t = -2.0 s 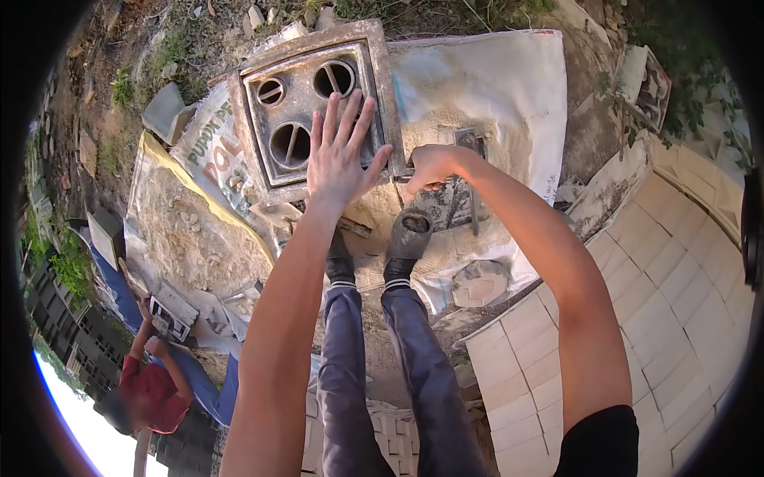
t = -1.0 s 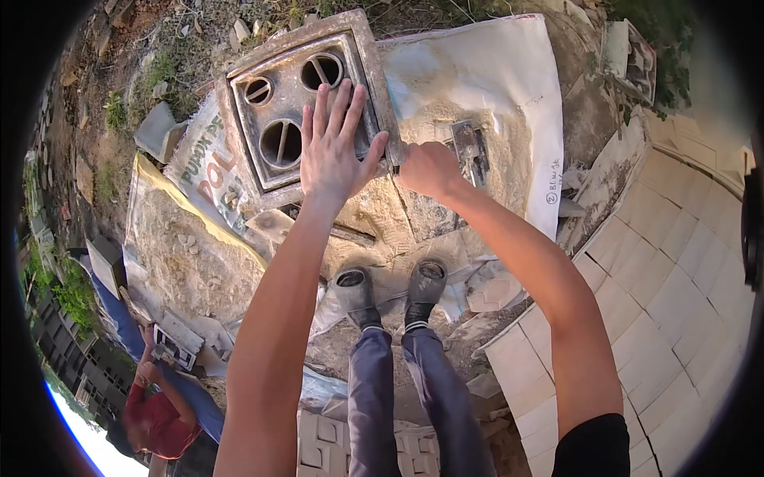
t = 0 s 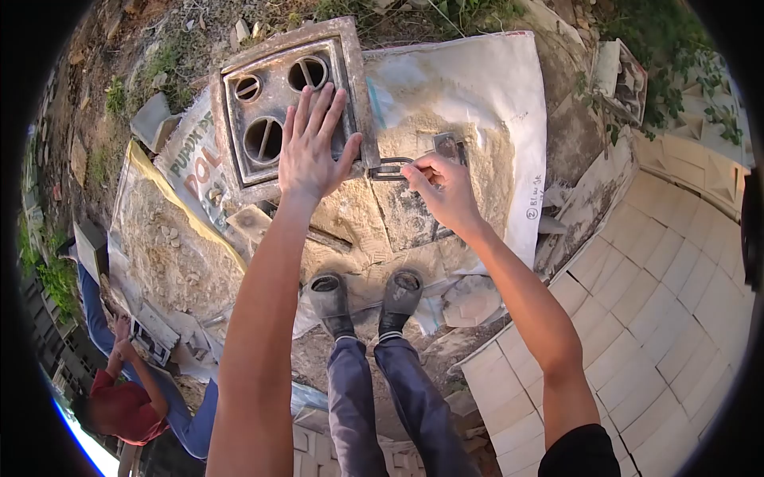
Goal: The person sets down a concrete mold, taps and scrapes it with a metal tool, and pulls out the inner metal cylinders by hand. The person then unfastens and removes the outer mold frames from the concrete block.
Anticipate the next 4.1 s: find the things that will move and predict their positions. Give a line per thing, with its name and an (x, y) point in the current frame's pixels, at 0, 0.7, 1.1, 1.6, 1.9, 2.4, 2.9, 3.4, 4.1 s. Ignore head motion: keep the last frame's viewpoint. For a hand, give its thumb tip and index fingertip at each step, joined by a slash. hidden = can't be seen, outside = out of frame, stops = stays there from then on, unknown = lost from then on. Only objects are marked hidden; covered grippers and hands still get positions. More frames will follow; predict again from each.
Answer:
metal scraper with tube handle: (449, 153) (451, 179) (521, 125) (457, 76) (455, 190) (401, 231) (398, 204) (397, 228) (397, 228)
right hand: (406, 172)/(409, 173) (445, 199)/(455, 191) (493, 112)/(491, 142) (427, 72)/(427, 107) (408, 161)/(410, 181) (406, 261)/(394, 242) (384, 197)/(387, 205) (414, 150)/(422, 143) (386, 172)/(388, 165)

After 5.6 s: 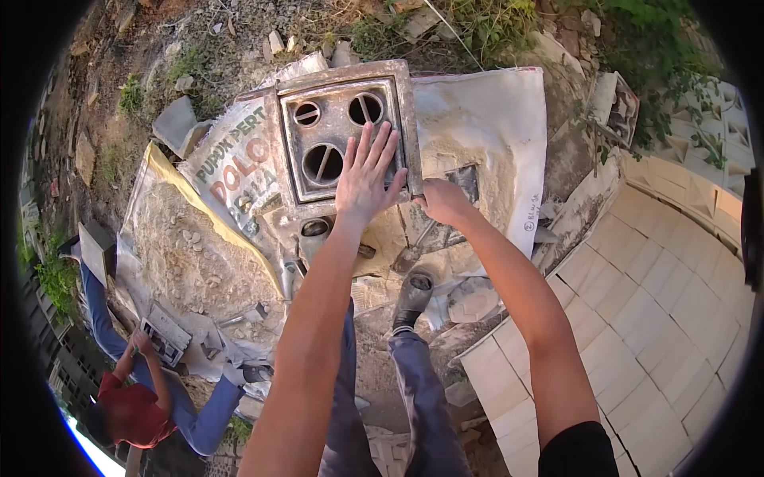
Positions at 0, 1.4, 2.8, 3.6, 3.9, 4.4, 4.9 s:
right hand: (416, 203)/(424, 194) (420, 202)/(420, 189) (414, 200)/(421, 182) (421, 200)/(423, 197) (416, 201)/(427, 194) (429, 218)/(429, 213) (422, 206)/(420, 196)

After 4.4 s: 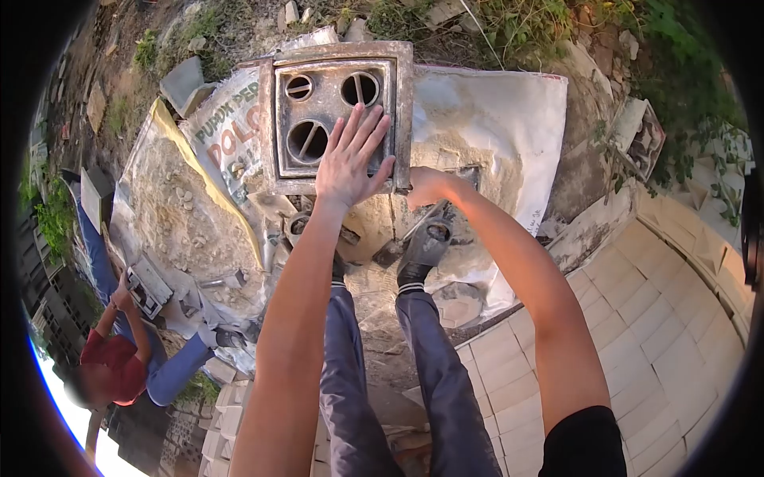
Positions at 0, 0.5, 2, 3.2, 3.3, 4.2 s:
right hand: (415, 214)/(416, 209) (411, 200)/(412, 189) (342, 150)/(329, 133) (405, 204)/(412, 193) (408, 200)/(410, 190) (440, 186)/(443, 161)

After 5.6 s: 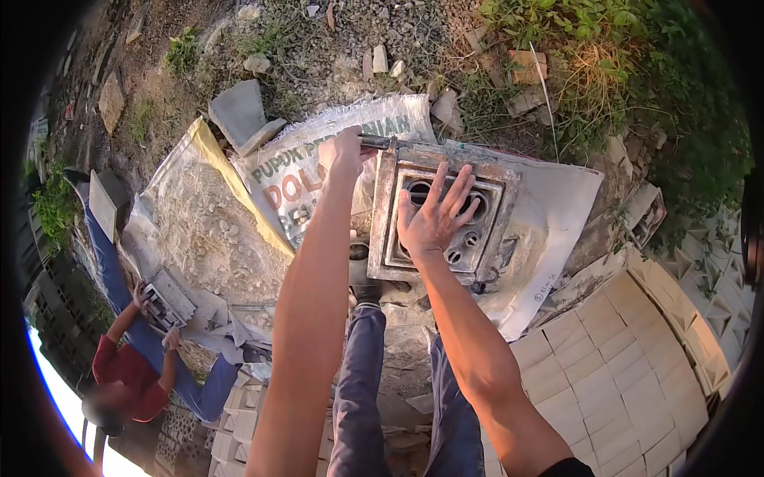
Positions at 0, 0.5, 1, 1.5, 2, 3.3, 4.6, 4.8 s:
large metal cylinder with crossbar: (415, 242) (415, 242) (415, 242) (415, 242) (415, 239) (416, 239) (451, 334) (470, 341)
left hand: (357, 121)/(359, 132) (349, 129)/(352, 129) (360, 160)/(340, 156) (413, 260)/(410, 208) (400, 276)/(411, 215) (398, 274)/(408, 214) (390, 280)/(391, 246) (401, 326)/(398, 314)

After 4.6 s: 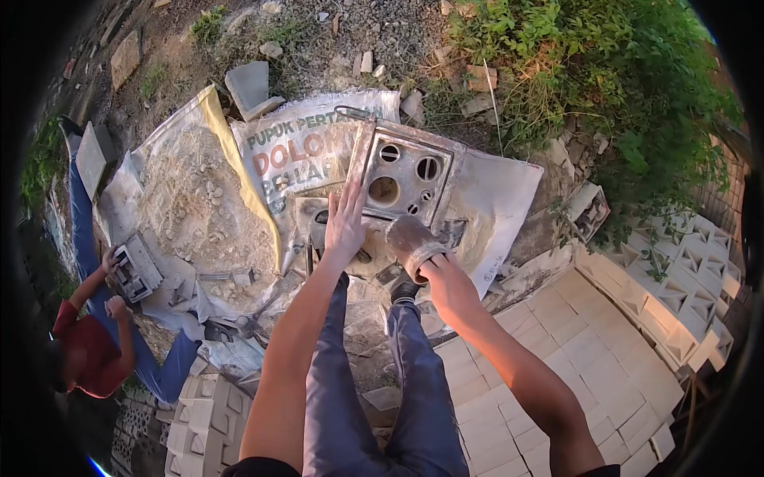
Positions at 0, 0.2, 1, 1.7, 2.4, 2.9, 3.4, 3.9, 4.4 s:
large metal cylinder with crossbar: (413, 247) (428, 271) (460, 283) (492, 219) (493, 195) stops
left hand: (361, 222)/(365, 190) (367, 265)/(365, 255) (458, 290)/(451, 284) (497, 223)/(500, 215) (477, 234)/(481, 231) (379, 186)/(367, 171) (379, 184)/(368, 168) (394, 188)/(388, 164) (411, 207)/(410, 172)
right hand: (429, 278)/(423, 271) (434, 289)/(431, 284) (467, 302)/(470, 292) (502, 231)/(504, 222) (489, 227)/(492, 216) (440, 213)/(444, 203) (438, 210)/(443, 201) (436, 186)/(436, 177) (424, 165)/(427, 168)

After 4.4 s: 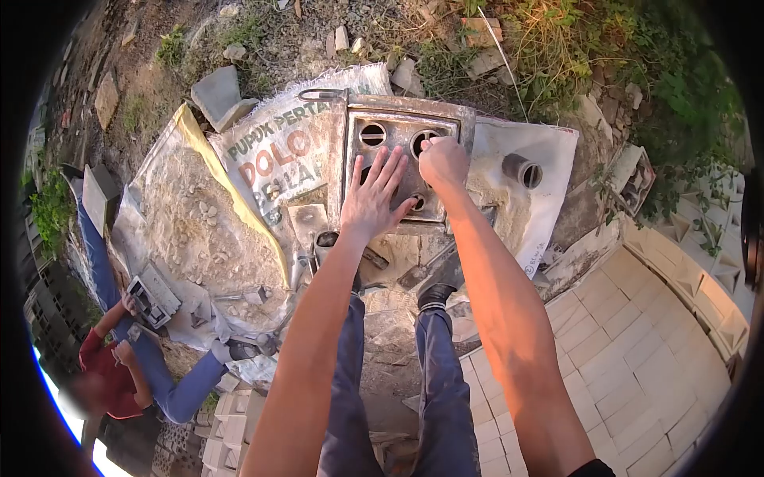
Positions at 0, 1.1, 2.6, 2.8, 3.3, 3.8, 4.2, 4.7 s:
medium metal cylinder with crossbar: (426, 145) (454, 170) (529, 208) stops
small metal cylinder with crossbar: (372, 135) (372, 135) (372, 135) (372, 135) (371, 135) (373, 136) (367, 134) (522, 218)
left hand: (413, 200)/(403, 153) (415, 199)/(406, 154) (539, 230)/(538, 217) (496, 215)/(508, 205) (353, 160)/(324, 138) (359, 160)/(321, 132) (360, 160)/(323, 133) (496, 241)/(496, 233)
right hand: (422, 142)/(429, 146) (473, 171)/(471, 185) (542, 218)/(547, 203) (516, 206)/(516, 195) (375, 139)/(377, 139) (378, 140)/(386, 140) (376, 136)/(385, 135) (530, 240)/(520, 247)

